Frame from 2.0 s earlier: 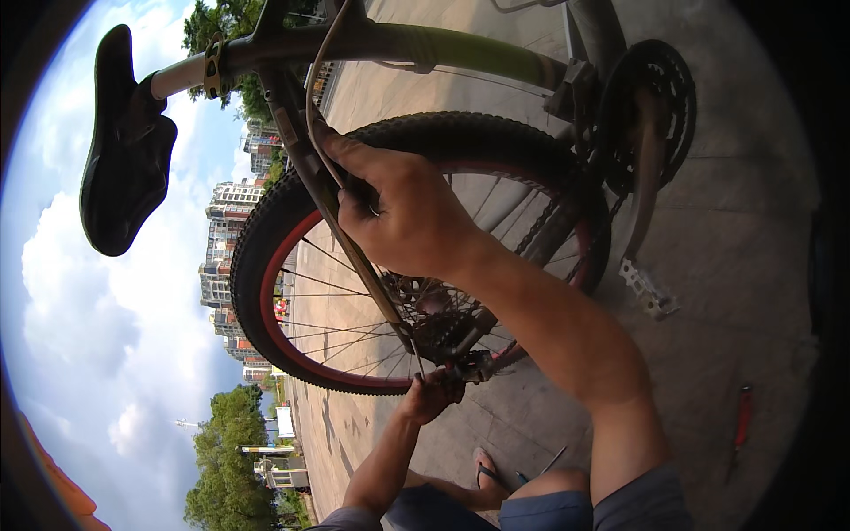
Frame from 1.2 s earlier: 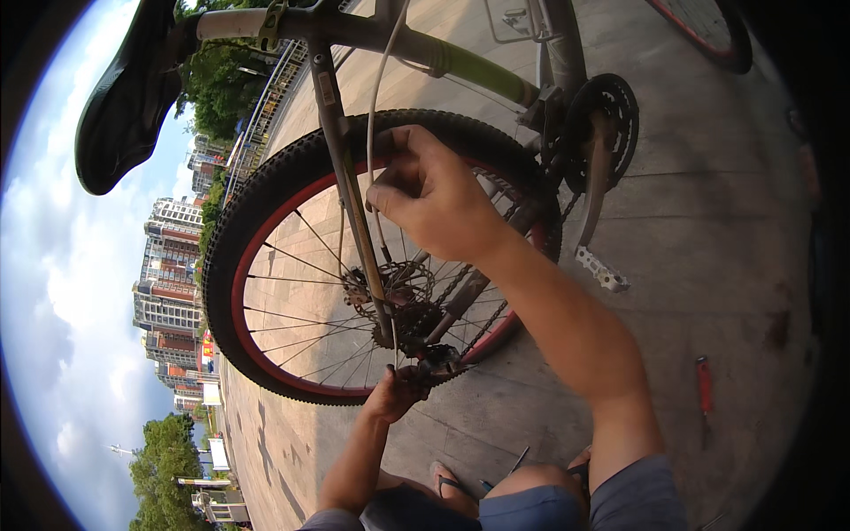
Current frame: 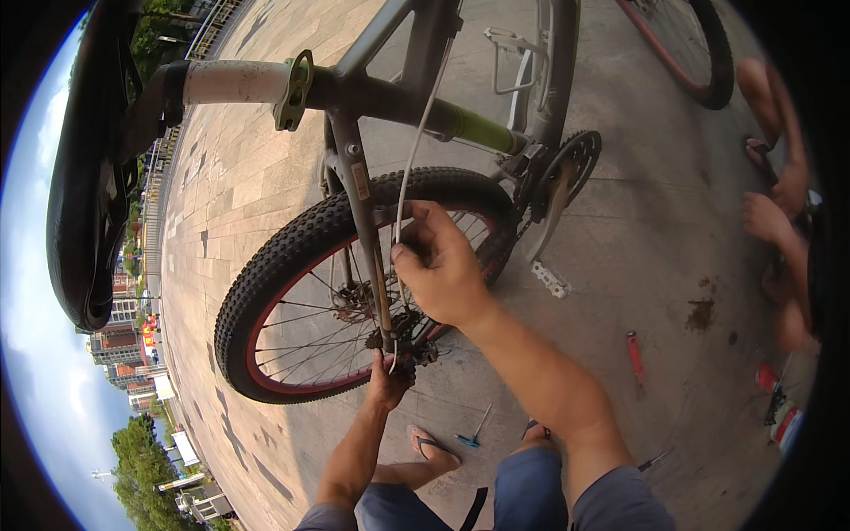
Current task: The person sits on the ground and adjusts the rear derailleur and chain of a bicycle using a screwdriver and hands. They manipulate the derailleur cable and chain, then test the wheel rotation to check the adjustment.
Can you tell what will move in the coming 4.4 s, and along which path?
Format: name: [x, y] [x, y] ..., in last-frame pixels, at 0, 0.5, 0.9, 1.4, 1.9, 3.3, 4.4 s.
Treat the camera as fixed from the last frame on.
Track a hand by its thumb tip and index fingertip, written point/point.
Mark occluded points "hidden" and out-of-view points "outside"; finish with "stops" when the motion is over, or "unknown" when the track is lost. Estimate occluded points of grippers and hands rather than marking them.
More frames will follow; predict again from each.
blue T-handle hex key: [473, 435] [473, 435] [473, 435] [473, 435] [473, 435] [482, 416] [460, 388]
white cable housing: [406, 173] [422, 173] [430, 220] [449, 225] [447, 239] hidden hidden
left hand: [373, 350]/[404, 356] [375, 348]/[408, 354] [386, 346]/[417, 349] [425, 348]/[426, 343] [413, 350]/[415, 350] [401, 336]/[429, 337] [392, 340]/[432, 337]
right hand: [395, 251]/[392, 218] [409, 255]/[408, 223] [409, 291]/[408, 287] [432, 247]/[432, 244] [434, 256]/[439, 247] [487, 424]/[487, 415] [460, 397]/[455, 388]

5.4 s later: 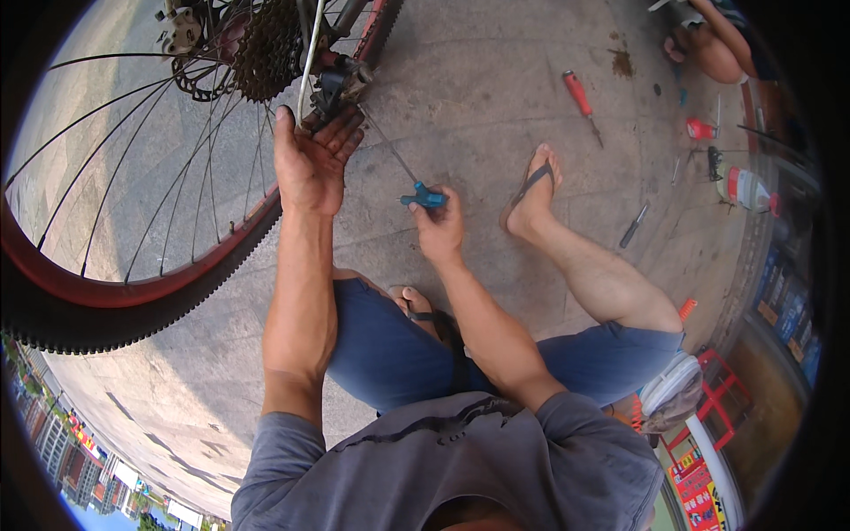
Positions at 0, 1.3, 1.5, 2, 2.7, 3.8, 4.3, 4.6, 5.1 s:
blue T-handle hex key: [420, 190] [402, 195] [405, 198] [417, 197] [412, 174] [473, 219] stops
thin steel derailleur cable: hidden hidden hidden hidden hidden [370, 60] [365, 63] [370, 63] [388, 76]
left hand: [278, 108]/[334, 100] [279, 106]/[333, 104] [279, 106]/[333, 103] [281, 106]/[336, 98] [281, 104]/[334, 94] [338, 101]/[338, 91] [332, 96]/[332, 92] [344, 92]/[336, 85] [339, 101]/[340, 92]
right hand: [411, 208]/[427, 178] [422, 210]/[410, 185] [408, 190]/[390, 185] [413, 190]/[405, 182] [410, 186]/[418, 176] [380, 66]/[366, 63] [367, 73]/[365, 70] [369, 66]/[367, 64] [392, 73]/[383, 74]

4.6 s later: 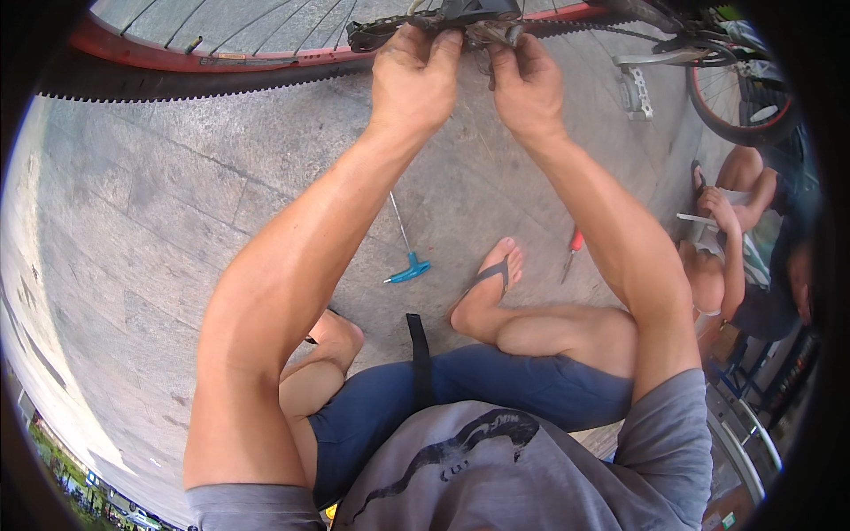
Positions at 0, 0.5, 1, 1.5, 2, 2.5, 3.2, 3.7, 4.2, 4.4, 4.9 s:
thin steel derailleur cable: [494, 42] [500, 66] [501, 66] [493, 72] [494, 77] [490, 76] [485, 83] [472, 86] [492, 58] [487, 70] [442, 82]
left hand: [455, 34]/[451, 23] [442, 35]/[451, 31] [435, 32]/[443, 34] [471, 75]/[464, 67] [482, 68]/[485, 65] [468, 59]/[484, 69] [481, 67]/[482, 62] [467, 75]/[470, 69] [450, 73]/[444, 65] [451, 79]/[438, 69] [429, 74]/[435, 71]
right hand: [492, 43]/[488, 40] [509, 67]/[496, 60] [507, 64]/[499, 55] [506, 73]/[501, 64] [514, 75]/[517, 63] [511, 97]/[518, 80] [496, 116]/[496, 102] [477, 111]/[477, 99] [550, 61]/[538, 52] [535, 76]/[514, 65] [486, 63]/[476, 53]

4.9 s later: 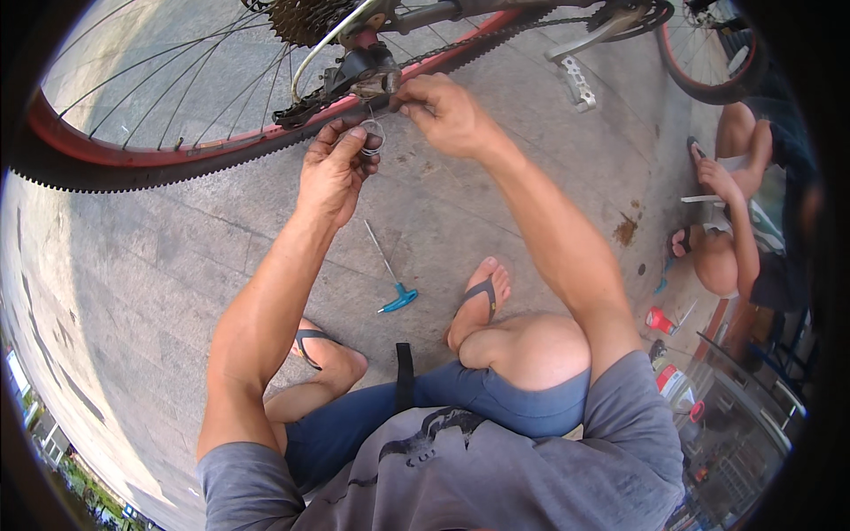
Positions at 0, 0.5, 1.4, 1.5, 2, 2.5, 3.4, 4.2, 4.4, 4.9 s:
thin steel derailleur cable: [372, 133] [371, 135] [390, 107] [389, 110] [373, 114] [377, 117] [374, 124] [383, 120] [385, 110] [375, 116]
left hand: [357, 129]/[365, 124] [372, 180]/[370, 164] [376, 233]/[372, 184] [400, 211]/[389, 179] [378, 119]/[374, 116] [373, 127]/[358, 99] [358, 124]/[351, 106] [379, 129]/[371, 124] [374, 124]/[370, 117] [374, 117]/[375, 112]
right hand: [407, 104]/[396, 98] [391, 128]/[382, 117] [410, 125]/[415, 111] [410, 131]/[410, 112] [396, 142]/[401, 129] [396, 140]/[398, 120] [399, 124]/[397, 128] [418, 134]/[419, 119] [406, 115]/[401, 96] [397, 129]/[394, 114]

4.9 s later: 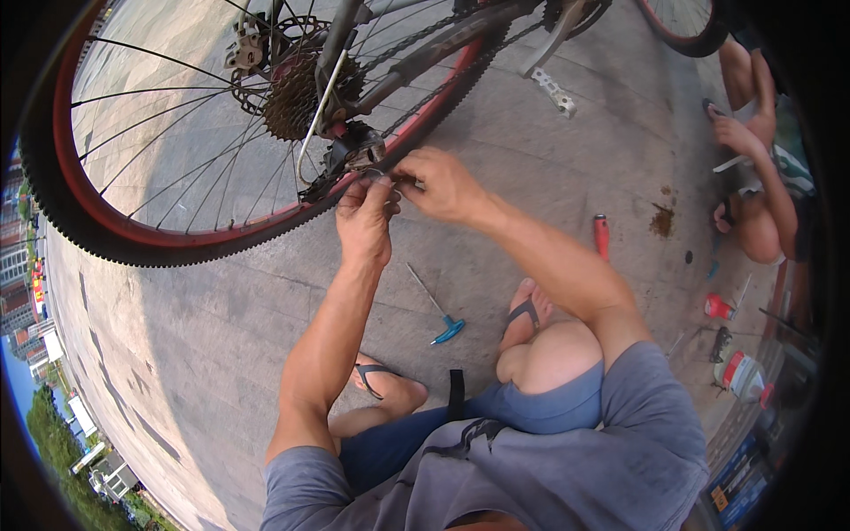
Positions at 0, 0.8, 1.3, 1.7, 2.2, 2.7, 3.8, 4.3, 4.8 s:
thin steel derailleur cable: [381, 178] [380, 191] [391, 185] [396, 191] [403, 185] [388, 175] [391, 177] [405, 169] [406, 176]
left hand: [380, 179]/[381, 173] [370, 199]/[369, 204] [383, 195]/[391, 191] [397, 181]/[394, 187] [396, 181]/[396, 190] [383, 191]/[388, 194] [384, 185]/[386, 182] [392, 170]/[397, 163] [393, 173]/[399, 173]
right hand: [402, 184]/[396, 172] [396, 210]/[394, 195] [410, 189]/[403, 172] [413, 220]/[400, 201] [417, 211]/[409, 197] [434, 170]/[438, 157] [487, 188]/[487, 182] [492, 251]/[487, 244] [445, 216]/[442, 208]

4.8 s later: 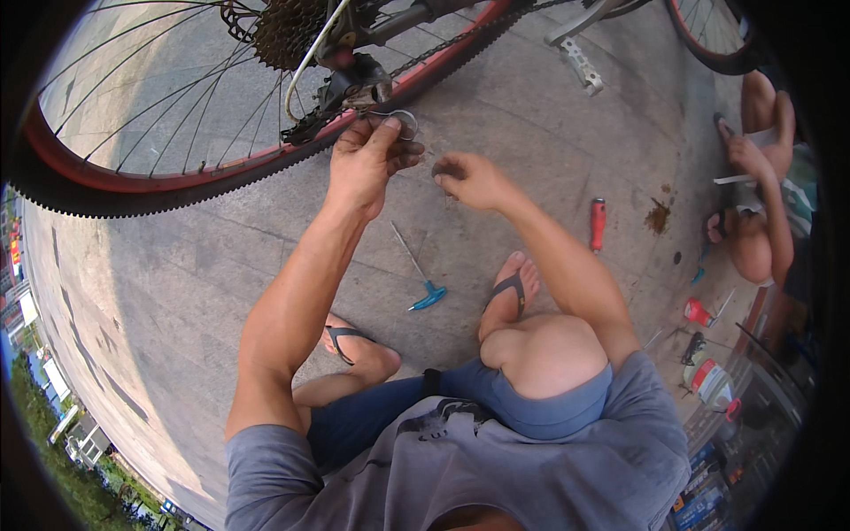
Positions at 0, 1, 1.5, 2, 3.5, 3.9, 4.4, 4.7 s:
right hand: [440, 175]/[437, 167] [442, 138]/[437, 128] [410, 135]/[407, 104] [456, 160]/[448, 148] [628, 100]/[621, 78] [462, 123]/[446, 104] [425, 131]/[420, 110] [430, 134]/[425, 121]

